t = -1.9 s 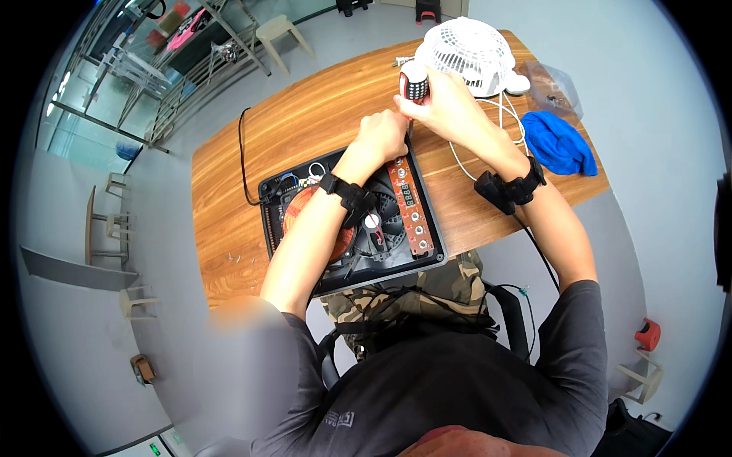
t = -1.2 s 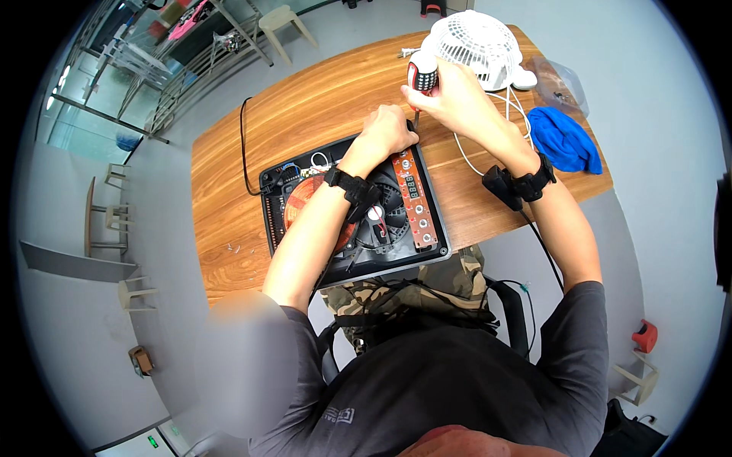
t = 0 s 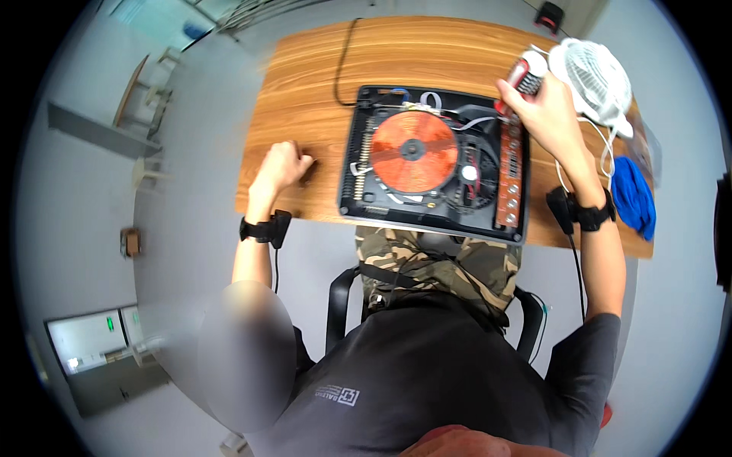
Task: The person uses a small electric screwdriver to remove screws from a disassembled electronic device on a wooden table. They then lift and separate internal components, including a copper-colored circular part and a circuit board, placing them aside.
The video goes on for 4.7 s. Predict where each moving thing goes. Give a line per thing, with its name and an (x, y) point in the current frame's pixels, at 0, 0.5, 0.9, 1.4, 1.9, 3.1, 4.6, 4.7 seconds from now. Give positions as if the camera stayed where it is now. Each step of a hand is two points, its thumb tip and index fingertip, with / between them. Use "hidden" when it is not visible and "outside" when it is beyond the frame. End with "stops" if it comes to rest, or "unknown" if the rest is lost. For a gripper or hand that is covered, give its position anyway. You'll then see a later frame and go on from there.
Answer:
screwdriver with stars-and-stripes handle: (520, 78) (475, 81) (556, 100) (559, 179) (548, 184) (547, 179) (563, 149) (556, 139)
long orange circuit board with display: (511, 169) (511, 169) (511, 169) (511, 169) (506, 170) (456, 120) (498, 229) (498, 229)
left hand: (304, 157)/(294, 160) (303, 178)/(296, 180) (282, 172)/(281, 174) (498, 163)/(482, 151) (513, 167)/(499, 130) (433, 89)/(437, 89) (365, 175)/(357, 160) (369, 185)/(359, 161)
right hand: (495, 83)/(509, 83) (452, 94)/(473, 92) (532, 98)/(544, 109) (546, 185)/(553, 191) (536, 189)/(544, 195) (534, 186)/(540, 190) (537, 151)/(553, 160) (522, 143)/(540, 150)

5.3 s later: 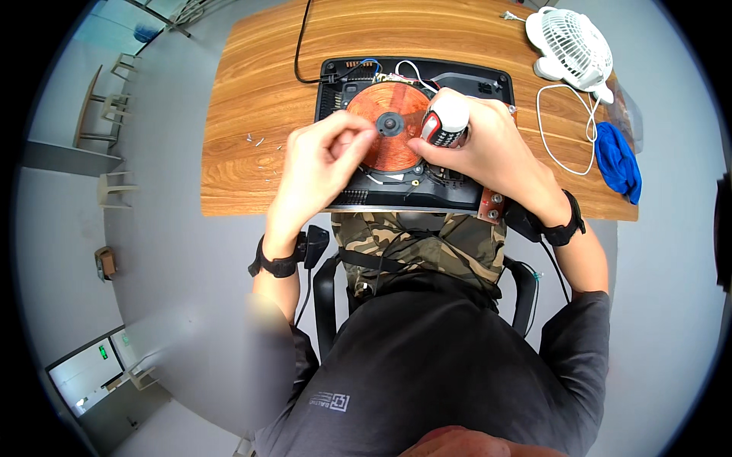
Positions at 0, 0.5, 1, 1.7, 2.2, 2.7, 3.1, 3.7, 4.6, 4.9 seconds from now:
screwdriver with stars-and-stripes handle: (443, 123) (445, 125) (431, 117) (427, 117) (423, 123) (429, 125) (430, 116) (439, 113) (422, 112) (425, 115)
left hand: (367, 139)/(367, 133) (435, 151)/(442, 99) (434, 143)/(439, 100) (444, 140)/(423, 108) (436, 138)/(431, 105) (434, 136)/(416, 110) (449, 127)/(423, 104) (444, 129)/(432, 95) (444, 133)/(419, 98) (444, 129)/(420, 95)
right hand: (418, 149)/(426, 120) (420, 161)/(420, 116) (412, 159)/(415, 126) (412, 155)/(429, 114) (422, 159)/(428, 133) (424, 166)/(425, 126) (422, 152)/(438, 117) (439, 146)/(447, 117) (428, 149)/(428, 116) (423, 156)/(437, 118)

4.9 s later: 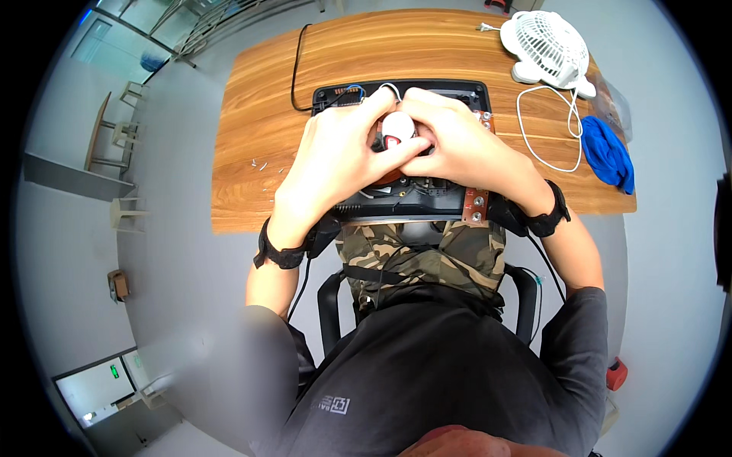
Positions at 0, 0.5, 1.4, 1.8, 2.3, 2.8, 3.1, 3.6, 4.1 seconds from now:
screwdriver with stars-and-stripes handle: (397, 130) (402, 125) (395, 125) (393, 126) (414, 130) (424, 121) (427, 129) (415, 129) (413, 134)
left hand: (415, 141)/(391, 113) (412, 138)/(388, 113) (405, 142)/(382, 118) (411, 132)/(382, 117) (418, 147)/(416, 109) (428, 141)/(417, 102) (439, 147)/(418, 112) (418, 149)/(396, 120) (394, 185)/(399, 171)
right hand: (398, 167)/(408, 131) (408, 151)/(406, 120) (404, 155)/(402, 115) (405, 150)/(401, 119) (401, 165)/(405, 127) (415, 162)/(406, 126) (411, 159)/(407, 121) (402, 160)/(400, 128) (405, 162)/(404, 133)

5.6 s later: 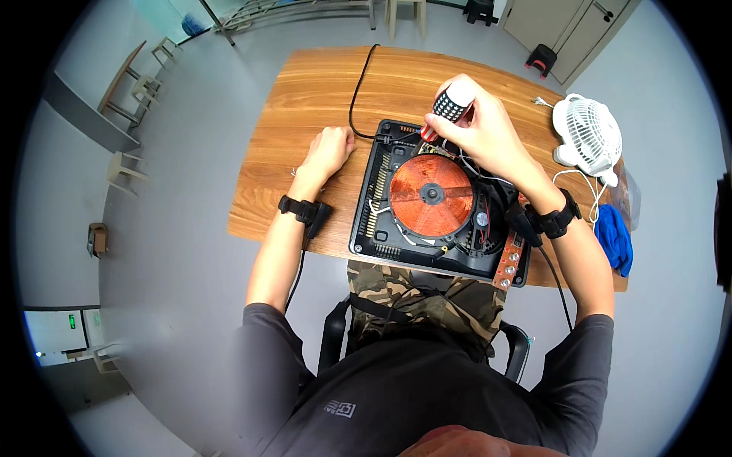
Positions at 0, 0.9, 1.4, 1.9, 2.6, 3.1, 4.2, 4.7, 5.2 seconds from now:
screwdriver with stars-and-stripes handle: (446, 111) (479, 112) (478, 118) (414, 121) (406, 121) (406, 118) (401, 116) stops
left hand: (351, 143)/(348, 143) (345, 146)/(342, 140) (339, 149)/(336, 141) (372, 152)/(375, 145) (392, 159)/(392, 150) (402, 154)/(398, 142) (397, 149)/(393, 140) (399, 150)/(394, 140) (404, 151)/(388, 142)
right hand: (427, 119)/(442, 108) (470, 108)/(478, 101) (469, 115)/(481, 105) (398, 132)/(409, 112) (386, 132)/(403, 110) (389, 128)/(402, 105) (380, 133)/(397, 107) (382, 133)/(398, 108) (384, 120)/(399, 101)

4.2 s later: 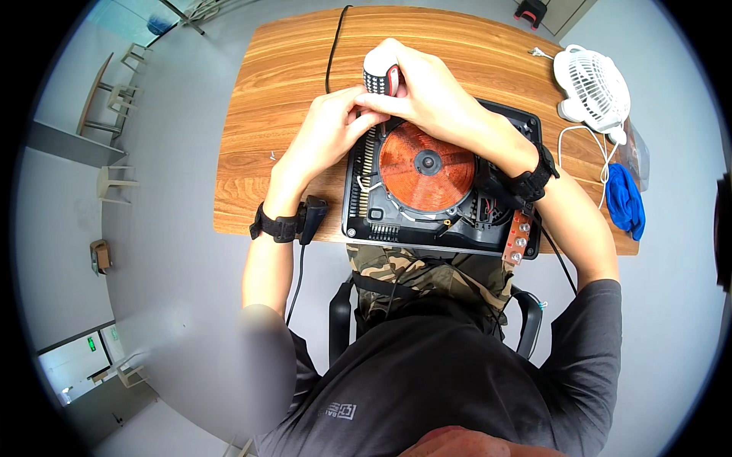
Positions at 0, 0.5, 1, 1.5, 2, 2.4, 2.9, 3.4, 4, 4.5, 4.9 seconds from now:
screwdriver with stars-and-stripes handle: (381, 78) (380, 78) (375, 75) (367, 75) (361, 80) (385, 77) (380, 76) (382, 86) (376, 73) (377, 78) (380, 84)
left hand: (382, 115)/(376, 106) (383, 116)/(377, 105) (390, 117)/(371, 108) (392, 107)/(372, 93) (378, 101)/(361, 93) (399, 112)/(377, 102) (386, 107)/(378, 97) (380, 107)/(375, 100) (379, 113)/(375, 101) (384, 115)/(380, 100) (394, 117)/(383, 101)
right hand: (357, 100)/(375, 68) (360, 100)/(376, 68) (360, 84)/(377, 60) (360, 89)/(377, 71) (357, 92)/(374, 65) (368, 77)/(392, 53) (364, 92)/(372, 60) (383, 98)/(376, 76) (369, 90)/(387, 67) (373, 101)/(379, 68) (391, 103)/(368, 76)

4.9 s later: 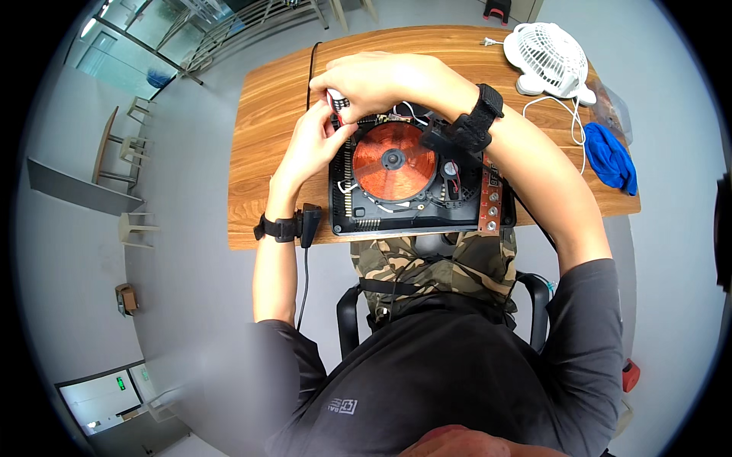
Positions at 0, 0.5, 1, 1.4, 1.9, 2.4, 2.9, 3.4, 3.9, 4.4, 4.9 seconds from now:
screwdriver with stars-and-stripes handle: (337, 103) (328, 95) (339, 95) (339, 95) (339, 102) (350, 95) (353, 99) (347, 78) (373, 81) (502, 105) (509, 169)
left hand: (356, 128)/(345, 117) (359, 122)/(339, 117) (362, 125)/(343, 113) (351, 124)/(345, 113) (359, 130)/(349, 119) (357, 146)/(355, 140) (357, 146)/(363, 136) (349, 132)/(345, 128) (305, 172)/(301, 172) (339, 169)/(326, 165) (386, 212)/(379, 146)
right hand: (345, 115)/(326, 99) (313, 114)/(344, 95) (324, 107)/(336, 86) (329, 110)/(337, 84) (330, 116)/(341, 88) (338, 106)/(357, 87) (345, 110)/(355, 91) (338, 88)/(348, 71) (358, 86)/(376, 77) (497, 78)/(500, 91) (492, 164)/(490, 161)

